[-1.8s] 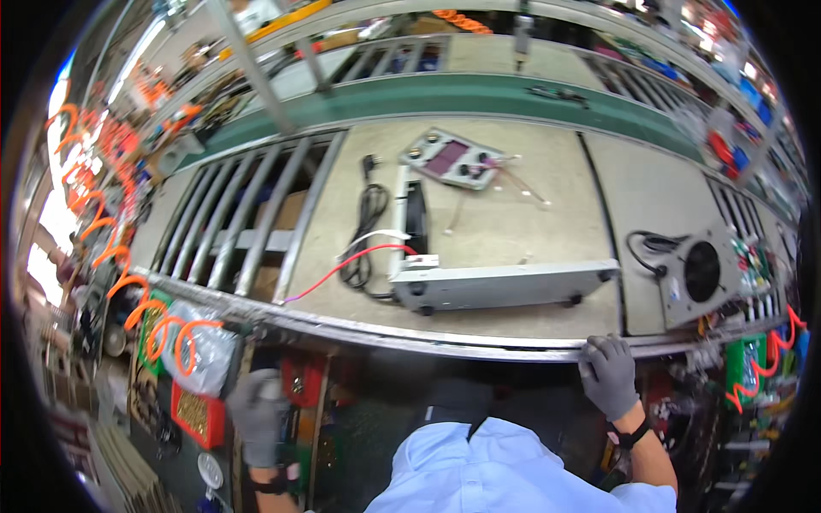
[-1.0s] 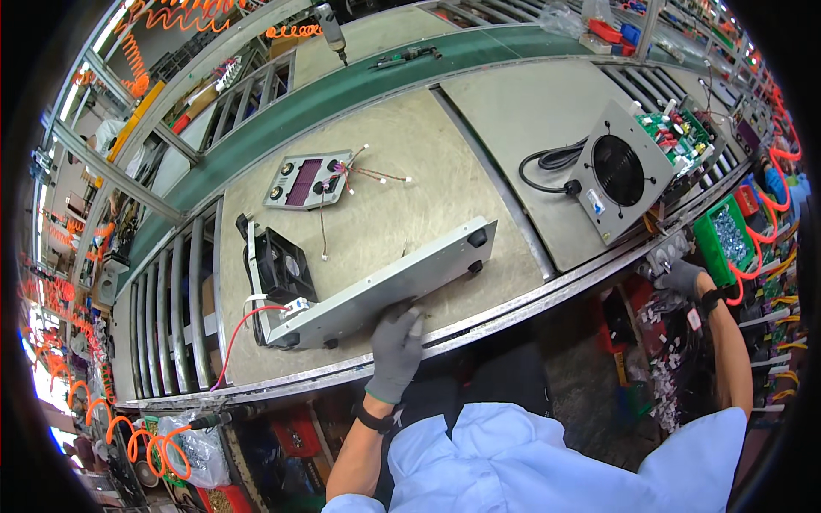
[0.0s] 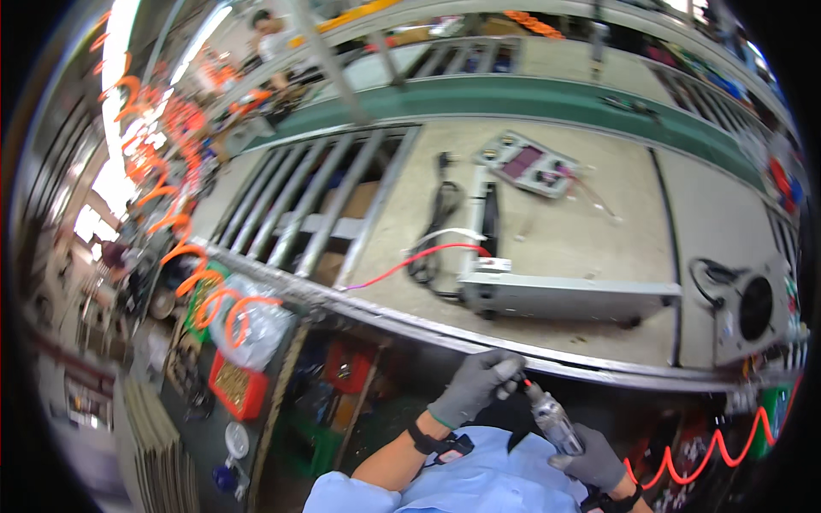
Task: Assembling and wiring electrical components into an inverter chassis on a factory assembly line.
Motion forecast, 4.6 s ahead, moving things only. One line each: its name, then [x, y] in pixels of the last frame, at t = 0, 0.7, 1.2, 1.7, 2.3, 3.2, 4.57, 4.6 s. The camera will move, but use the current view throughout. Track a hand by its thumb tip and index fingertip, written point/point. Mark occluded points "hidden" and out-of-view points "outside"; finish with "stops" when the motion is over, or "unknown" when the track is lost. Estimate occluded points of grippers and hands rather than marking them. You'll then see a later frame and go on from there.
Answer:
silver pneumatic screwdriver: [553, 421] [529, 407] [549, 414] [546, 411] [554, 415] [551, 411] [567, 410] [566, 410]
left hand: [516, 360]/[523, 364] [327, 358]/[332, 354] [250, 331]/[247, 324] [242, 331]/[239, 325] [249, 328]/[245, 321] [238, 329]/[238, 324] stops
right hand: [548, 466]/[556, 447] [524, 447]/[533, 420] [542, 452]/[554, 422] [539, 450]/[551, 420] [544, 453]/[555, 431] [538, 451]/[553, 429] [552, 451]/[564, 428] [552, 451]/[564, 429]

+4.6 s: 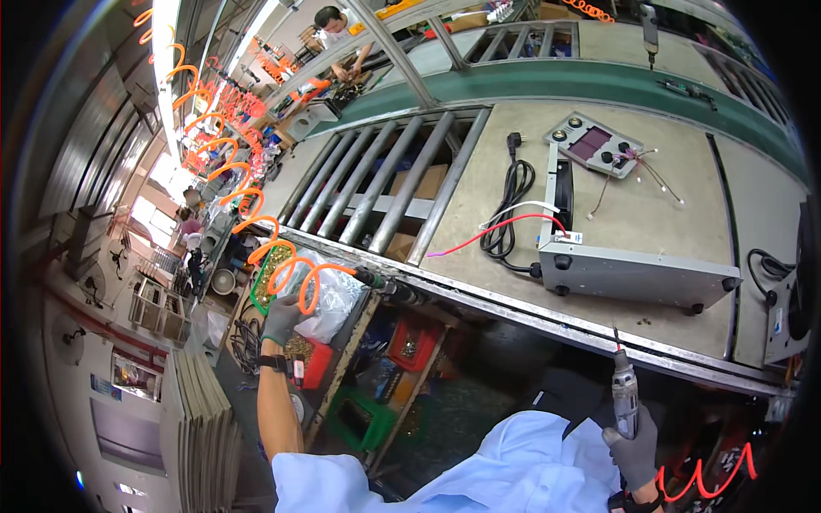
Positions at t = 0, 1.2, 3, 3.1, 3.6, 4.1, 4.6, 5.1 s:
silver pneumatic screwdriver: [625, 396] [608, 395] [660, 383] [662, 387] [656, 378] [660, 375] stops
left hand: [308, 305]/[309, 297] [298, 299]/[296, 287] [631, 252]/[640, 247] [641, 224]/[645, 222] [671, 242]/[663, 247] [673, 261]/[664, 267] [666, 267]/[659, 272] [669, 266]/[656, 271]
right hand: [607, 438]/[620, 416] [588, 433]/[613, 406] [636, 423]/[656, 400] [638, 422]/[657, 402] [630, 412]/[646, 398] [633, 408]/[646, 393] [637, 401]/[639, 399] [636, 397]/[639, 396]

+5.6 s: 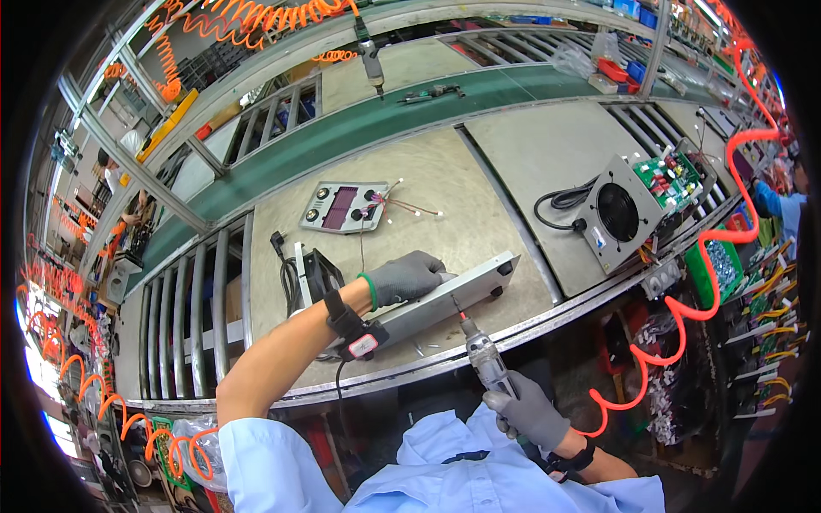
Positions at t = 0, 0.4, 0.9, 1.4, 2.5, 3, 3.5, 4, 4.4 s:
silver pneumatic screwdriver: [489, 363] [491, 364] [490, 363] [488, 361] [503, 360] [488, 406] [488, 415] [492, 407] [496, 389]
left hand: [451, 281]/[442, 290] [451, 285]/[450, 289] [450, 280]/[446, 287] [444, 284]/[446, 288] [446, 329]/[444, 321] [425, 357]/[431, 369] [423, 367]/[428, 376] [433, 358]/[440, 368] [433, 354]/[439, 334]
right hand: [483, 400]/[489, 391] [486, 408]/[493, 394] [488, 403]/[493, 394] [483, 397]/[489, 388] [497, 395]/[507, 373] [494, 440]/[499, 410] [495, 449]/[498, 421] [496, 442]/[501, 417] [495, 424]/[505, 396]

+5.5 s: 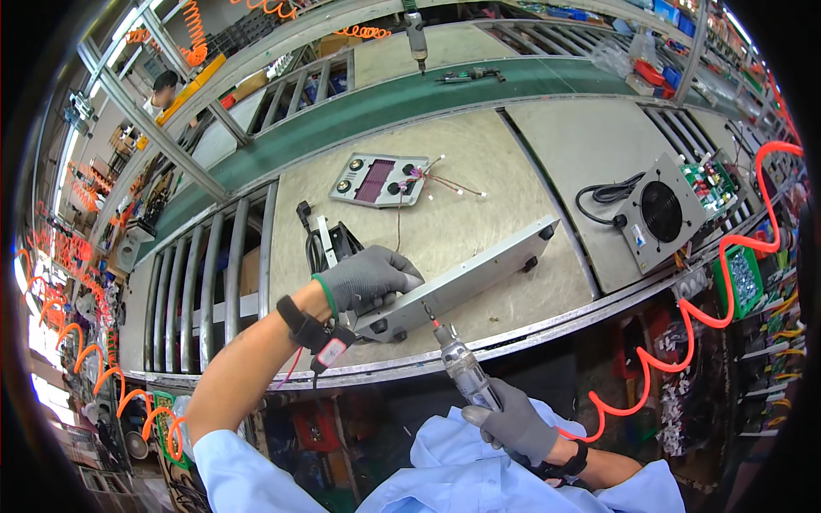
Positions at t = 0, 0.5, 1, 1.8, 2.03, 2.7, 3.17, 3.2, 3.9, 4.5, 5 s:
silver pneumatic screwdriver: [467, 373] [462, 371] [512, 374] [519, 387] [513, 393] [513, 379] [525, 344] [524, 342] [519, 365] [513, 368] [508, 368]
grey L-shaped chassis with fan and cord: [439, 295] [441, 296] [458, 280] [458, 280] [458, 280] [458, 280] [458, 280] [458, 280] [458, 280] [439, 313] [436, 318]
left hand: [418, 287]/[415, 292] [421, 288]/[413, 295] [465, 303]/[466, 287] [472, 324]/[473, 336] [459, 333]/[463, 344] [448, 338]/[438, 331] [461, 318]/[463, 303] [460, 314]/[463, 298] [450, 267]/[450, 262] [478, 291]/[471, 295] [472, 300]/[466, 304]
right hand: [463, 413]/[470, 399] [460, 408]/[467, 404] [508, 409]/[514, 385] [519, 424]/[525, 397] [518, 429]/[521, 404] [513, 411]/[520, 392] [522, 374]/[526, 363] [522, 373]/[525, 362] [517, 395]/[518, 383] [511, 398]/[513, 384] [509, 400]/[507, 395]

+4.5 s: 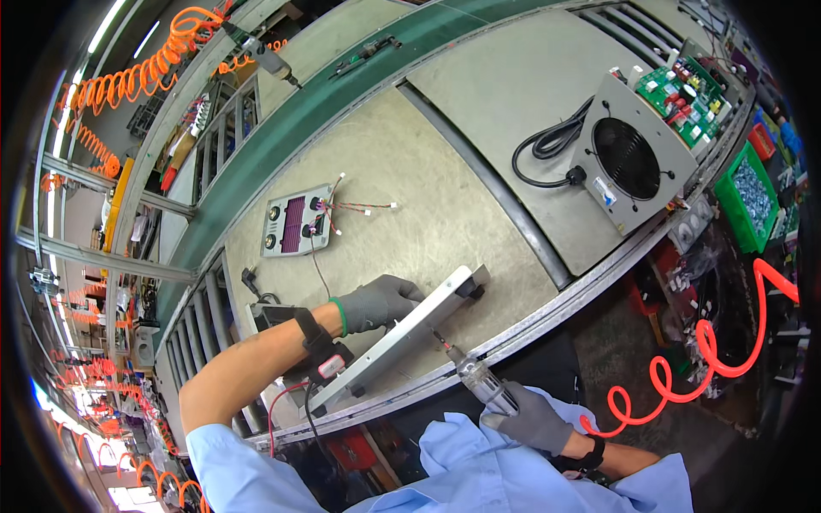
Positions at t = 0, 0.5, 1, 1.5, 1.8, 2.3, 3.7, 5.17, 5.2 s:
silver pneumatic screwdriver: [485, 383] [481, 383] [484, 381] [490, 358] [492, 390] [475, 422] [443, 404] [434, 408] [434, 408]
left hand: [424, 312]/[424, 313] [421, 323]/[422, 323] [418, 303]/[410, 303] [442, 351]/[440, 345] [422, 350]/[425, 360] [400, 381]/[411, 388] [332, 316]/[334, 318] [368, 355]/[367, 349] [369, 354]/[368, 348]
right hand: [484, 420]/[491, 397] [482, 422]/[488, 409] [485, 418]/[495, 395] [489, 397]/[500, 378] [494, 432]/[506, 400] [481, 460]/[488, 431] [447, 439]/[458, 417] [441, 440]/[443, 422] [441, 440]/[443, 421]

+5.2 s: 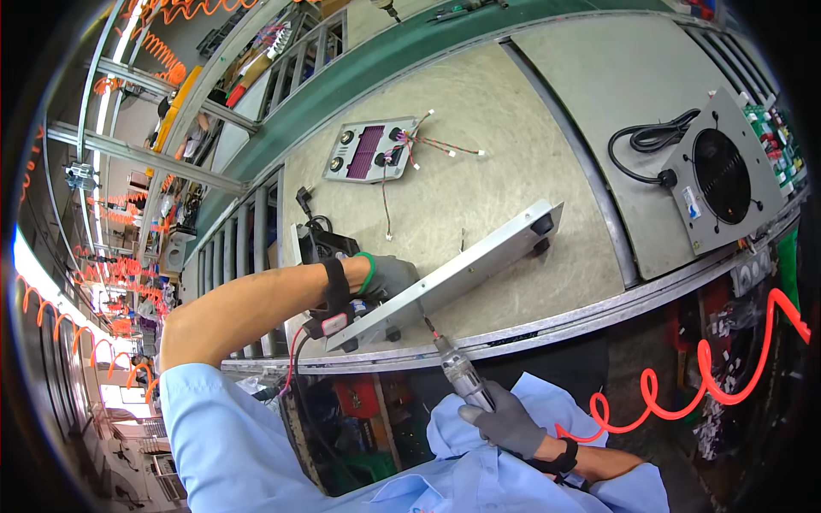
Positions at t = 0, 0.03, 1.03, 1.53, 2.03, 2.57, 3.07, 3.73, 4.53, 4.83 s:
silver pneumatic screwdriver: [463, 376] [463, 376] [643, 391] [750, 276] [748, 274] [744, 303] [746, 316] [639, 380] [561, 345] [551, 345]
grey L-shaped chassis with fan and cord: [436, 287] [436, 287] [441, 283] [403, 260] [427, 278] [421, 292] [385, 303] [385, 303] [385, 303] [390, 297]
control panel with purple display and knobs: [369, 151] [369, 151] [369, 151] [369, 151] [369, 151] [369, 151] [369, 151] [403, 131] [476, 205] [473, 204]
left hand: [411, 303]/[410, 297] [412, 303]/[411, 296] [426, 294]/[414, 262] [393, 291]/[393, 289] [456, 325]/[437, 307] [426, 343]/[412, 338] [352, 232]/[349, 224] [410, 154]/[401, 157] [445, 156]/[446, 180] [411, 309]/[386, 293]
right hand: [461, 412]/[467, 393] [461, 411]/[467, 392] [647, 413]/[663, 399] [739, 289]/[744, 272] [748, 291]/[756, 279] [746, 300]/[754, 288] [747, 331]/[755, 316] [638, 425]/[654, 397] [551, 391]/[561, 370] [537, 391]/[549, 375]

